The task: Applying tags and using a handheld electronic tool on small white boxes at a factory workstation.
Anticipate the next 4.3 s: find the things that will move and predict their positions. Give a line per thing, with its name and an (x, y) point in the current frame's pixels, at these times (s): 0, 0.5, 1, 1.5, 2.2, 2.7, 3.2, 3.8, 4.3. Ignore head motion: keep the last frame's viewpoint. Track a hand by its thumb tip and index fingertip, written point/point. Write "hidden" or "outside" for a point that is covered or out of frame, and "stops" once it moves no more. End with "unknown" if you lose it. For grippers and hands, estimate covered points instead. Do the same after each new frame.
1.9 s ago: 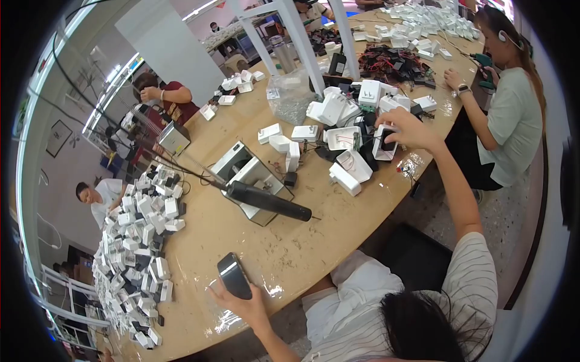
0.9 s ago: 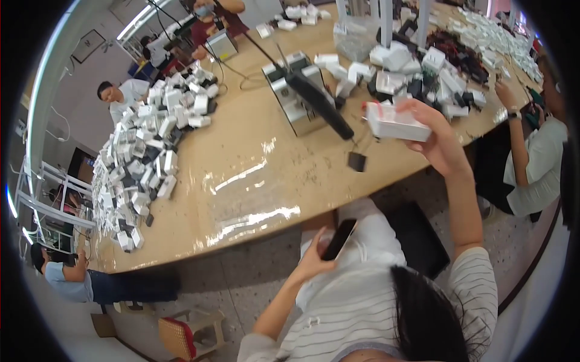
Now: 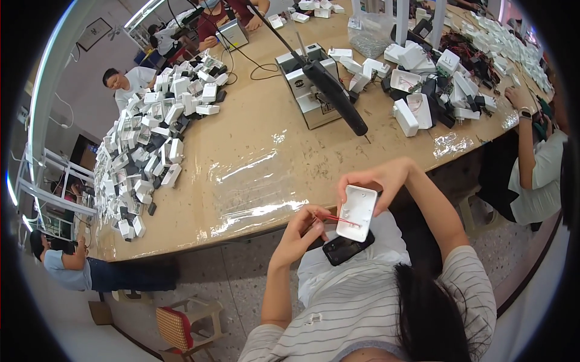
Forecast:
white box with wired circuit board: (356, 213) (324, 203) stops
left hand: (322, 227)/(323, 212) (314, 214)/(308, 203) (316, 201)/(314, 187) (321, 196)/(316, 180) (313, 197)/(323, 177) (315, 195)/(318, 188) (321, 200)/(317, 188) (327, 200)/(319, 194) (326, 204)/(317, 197)
right hand: (376, 216)/(338, 197) (330, 231)/(326, 202) (330, 224)/(325, 199) (330, 227)/(330, 200) (331, 223)/(324, 206) (331, 222)/(323, 204) (329, 224)/(327, 205) (333, 229)/(345, 197) (340, 116)/(351, 95)

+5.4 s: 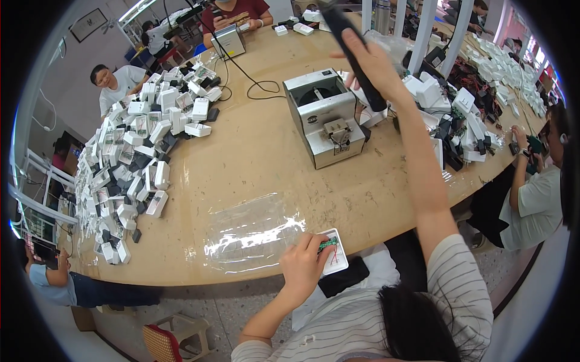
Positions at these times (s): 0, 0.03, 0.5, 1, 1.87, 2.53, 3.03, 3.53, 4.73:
white box with wired circuit board: (332, 252) (331, 252) (331, 252) (331, 252) (330, 253) (332, 251) (331, 253) (331, 253) (317, 257)
black electric screwdriver: (354, 56) (352, 63) (346, 73) (365, 79) (353, 87) (361, 111) (362, 209) (367, 210) (380, 197)
left hand: (333, 247)/(324, 242) (333, 247)/(324, 242) (333, 246)/(324, 241) (333, 246)/(324, 241) (332, 247)/(324, 241) (333, 245)/(326, 238) (334, 246)/(327, 238) (333, 246)/(327, 240) (314, 251)/(309, 243)
right hand: (348, 37)/(339, 53) (339, 40)/(337, 57) (329, 61)/(338, 73) (375, 52)/(347, 70) (378, 76)/(338, 80) (388, 104)/(342, 92) (377, 239)/(341, 192) (381, 241)/(343, 195) (410, 207)/(346, 178)

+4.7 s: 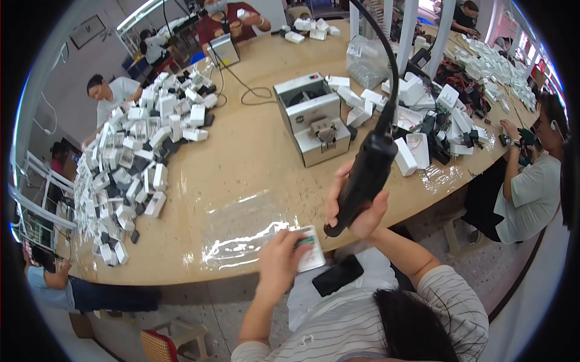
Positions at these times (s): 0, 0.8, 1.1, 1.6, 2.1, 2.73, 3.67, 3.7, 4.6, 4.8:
white box with wired circuit board: (308, 249) (169, 205) stops
white box with wired circuit board: (404, 157) (404, 157) (404, 157) (404, 153) (408, 145) (403, 124) (425, 128) (423, 131) (319, 244) (318, 242)
white box with wired circuit board: (418, 150) (418, 150) (418, 150) (418, 150) (397, 181) (396, 179) (411, 189) stops
black electric screwdriver: (362, 184) (326, 170) stops
metal screw feeder machine: (313, 119) (314, 117) (310, 133) (318, 148) stops
left hand: (306, 246)/(302, 238) (298, 117)/(272, 88) (289, 134)/(263, 103) (260, 164)/(251, 150) (356, 238)/(371, 232) (398, 195)/(394, 165) (419, 122)/(400, 115) (420, 120)/(400, 116) (302, 275)/(296, 250) (308, 277)/(300, 247)
right hand: (393, 192)/(332, 171) (331, 131)/(338, 117) (328, 160)/(338, 134) (398, 164)/(406, 143) (416, 151)/(421, 139) (407, 125)/(393, 110) (425, 142)/(419, 126) (420, 145)/(416, 129) (332, 262)/(319, 249) (335, 260)/(322, 258)

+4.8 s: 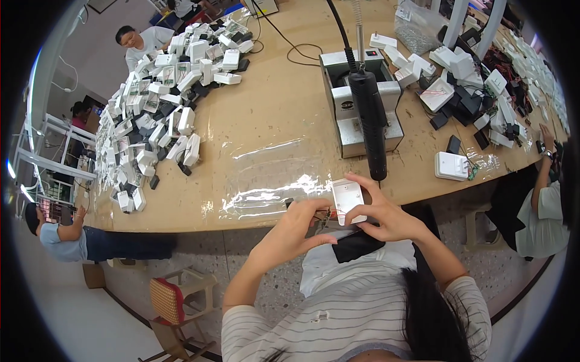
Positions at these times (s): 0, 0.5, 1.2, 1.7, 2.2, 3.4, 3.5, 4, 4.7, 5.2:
black electric screwdriver: (369, 124) (369, 124) (369, 124) (369, 124) (369, 124) (413, 71) (413, 72) (404, 74) (395, 135) (386, 150)
left hand: (332, 239)/(330, 205) (334, 226)/(336, 193) (347, 209)/(343, 190) (344, 211)/(343, 200) (349, 207)/(343, 200) (352, 206)/(347, 198) stops
right hand: (362, 225)/(350, 220) (349, 231)/(346, 207) (349, 235)/(347, 200) (349, 236)/(348, 194) (358, 217)/(368, 177) (440, 80)/(389, 75) (437, 80)/(388, 77) (366, 96)/(383, 74) (412, 173)/(369, 135) (412, 178)/(361, 150)

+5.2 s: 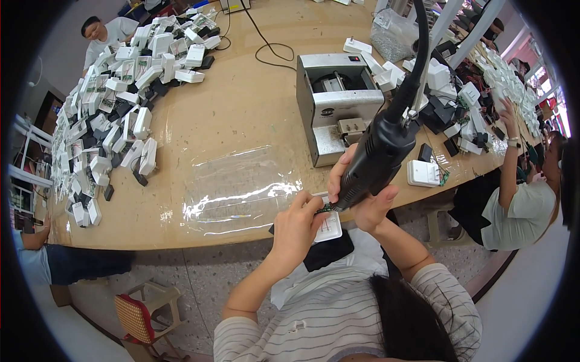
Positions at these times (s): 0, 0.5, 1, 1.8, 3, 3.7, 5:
white box with wired circuit board: (326, 219) (325, 219) (273, 216) (162, 145) stops
white box with wired circuit board: (423, 174) (423, 174) (423, 174) (407, 178) (317, 216) (322, 220) (326, 219)
black electric screwdriver: (373, 163) (370, 177) (432, 160) (468, 129) (383, 97) (383, 97) (442, 100)
left hand: (326, 214)/(320, 207) (325, 215)/(321, 205) (272, 211)/(270, 201) (411, 198)/(423, 182) (330, 215)/(324, 194) (318, 217)/(317, 203) (326, 217)/(322, 206)
right hand: (403, 193)/(340, 160) (389, 210)/(335, 172) (467, 190)/(390, 155) (483, 141)/(460, 123) (321, 250)/(317, 232) (331, 241)/(327, 215) (422, 98)/(411, 89)

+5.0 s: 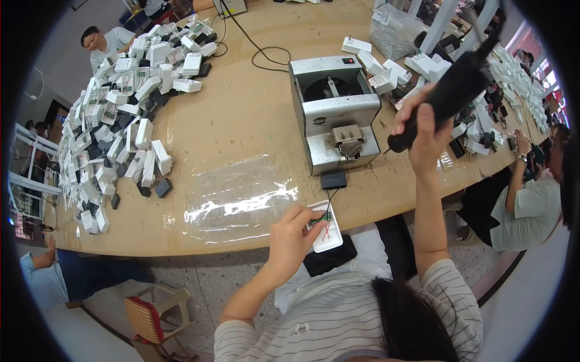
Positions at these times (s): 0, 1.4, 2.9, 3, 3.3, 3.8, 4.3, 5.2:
white box with wired circuit board: (324, 227) (320, 231) (316, 233) (316, 233) (316, 234) (316, 234) (317, 234) (162, 166)
black electric screwdriver: (441, 101) (395, 99) (383, 185) (384, 185) (383, 186) (383, 189) (371, 187) (320, 138)
left hand: (324, 225)/(320, 214) (323, 224)/(318, 216) (324, 224)/(318, 216) (324, 224)/(318, 216) (325, 224)/(318, 216) (325, 224)/(319, 215) (324, 224)/(318, 216) (170, 157)/(166, 144)
right hand: (419, 101)/(408, 91) (421, 134)/(357, 99) (392, 224)/(338, 179) (392, 223)/(339, 179) unknown

